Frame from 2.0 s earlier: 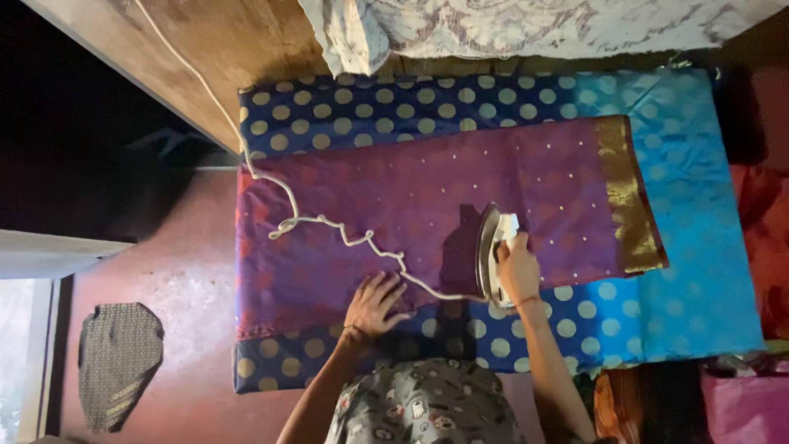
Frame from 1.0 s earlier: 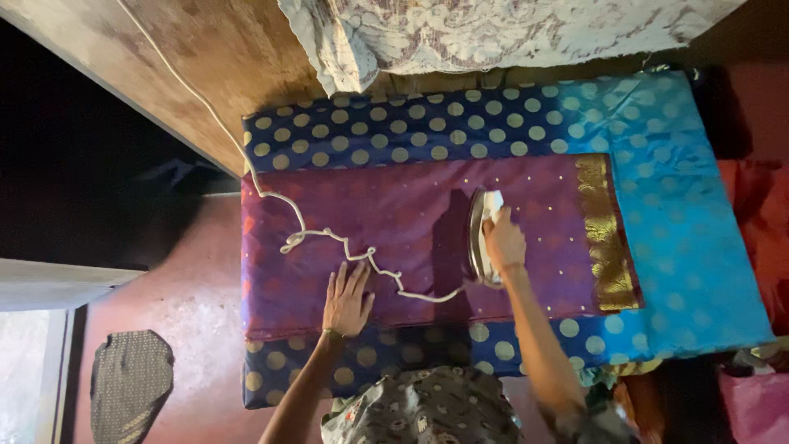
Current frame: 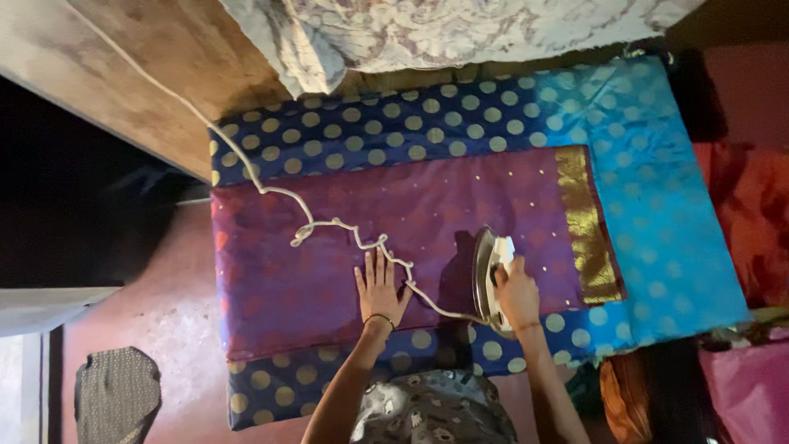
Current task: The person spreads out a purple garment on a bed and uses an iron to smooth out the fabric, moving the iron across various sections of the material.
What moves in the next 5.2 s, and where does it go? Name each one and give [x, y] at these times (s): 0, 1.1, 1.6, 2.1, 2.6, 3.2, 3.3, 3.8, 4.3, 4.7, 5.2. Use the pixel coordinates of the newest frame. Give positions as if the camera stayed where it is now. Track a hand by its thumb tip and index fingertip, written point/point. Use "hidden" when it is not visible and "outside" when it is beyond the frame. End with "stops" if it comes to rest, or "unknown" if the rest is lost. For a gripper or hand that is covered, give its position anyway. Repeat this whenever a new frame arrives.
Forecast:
white corded clothes iron: [493, 279] [528, 273] [538, 222] [540, 210] [558, 262] [574, 183] [574, 195] [576, 278] [556, 196] [555, 202] [552, 260]
left hand: [412, 285]/[387, 252] [408, 282]/[388, 253] [408, 281]/[387, 251] [407, 279]/[388, 250] [433, 290]/[421, 258] [433, 295]/[422, 261] [434, 296]/[421, 262] [432, 294]/[417, 262] [434, 293]/[422, 260] [435, 297]/[422, 263] [433, 296]/[416, 270]
right hand: [498, 264]/[512, 260] [533, 262]/[550, 255] [543, 208]/[561, 200] [544, 194]/[561, 184] [563, 250]/[581, 240] [579, 170]/[597, 164] [581, 179]/[597, 174] [584, 266]/[599, 263] [560, 182]/[579, 170] [558, 193]/[574, 181] [555, 252]/[571, 241]

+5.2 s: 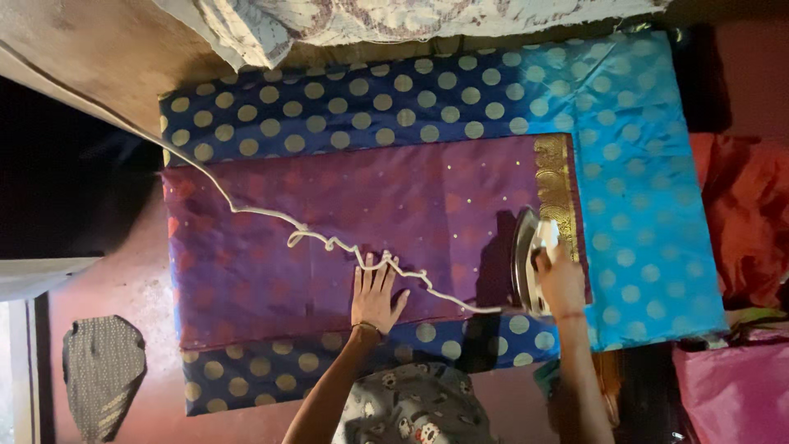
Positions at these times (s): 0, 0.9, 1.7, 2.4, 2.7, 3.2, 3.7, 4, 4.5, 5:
white corded clothes iron: [535, 260] [516, 274] [488, 193] [480, 249] [475, 178] [486, 274] [463, 226] [457, 178] [448, 279] [438, 211]
left hand: [406, 292]/[391, 263] [408, 293]/[393, 259] [405, 294]/[386, 260] [406, 293]/[384, 257] [410, 295]/[382, 255] [379, 289]/[364, 258] [375, 295]/[353, 264] stops
right hand: [539, 252]/[558, 241] [520, 268]/[538, 260] [490, 176]/[507, 166] [484, 237]/[501, 228] [475, 161]/[493, 152] [487, 259]/[502, 254] [463, 208]/[481, 199] [455, 159]/[472, 150] [449, 269]/[463, 258] [435, 190]/[453, 179]

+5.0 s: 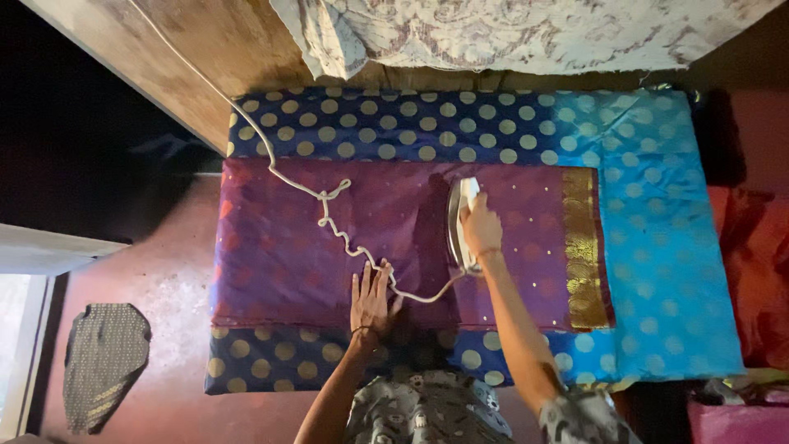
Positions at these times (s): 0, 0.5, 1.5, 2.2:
white corded clothes iron: [465, 224] [457, 254] [447, 228] [353, 207]
left hand: [399, 295]/[387, 263] [399, 292]/[373, 262] [333, 281]/[315, 250] [304, 254]/[294, 233]
right hand: [464, 204]/[480, 197] [457, 238]/[470, 228] [447, 209]/[465, 203] [354, 202]/[371, 204]

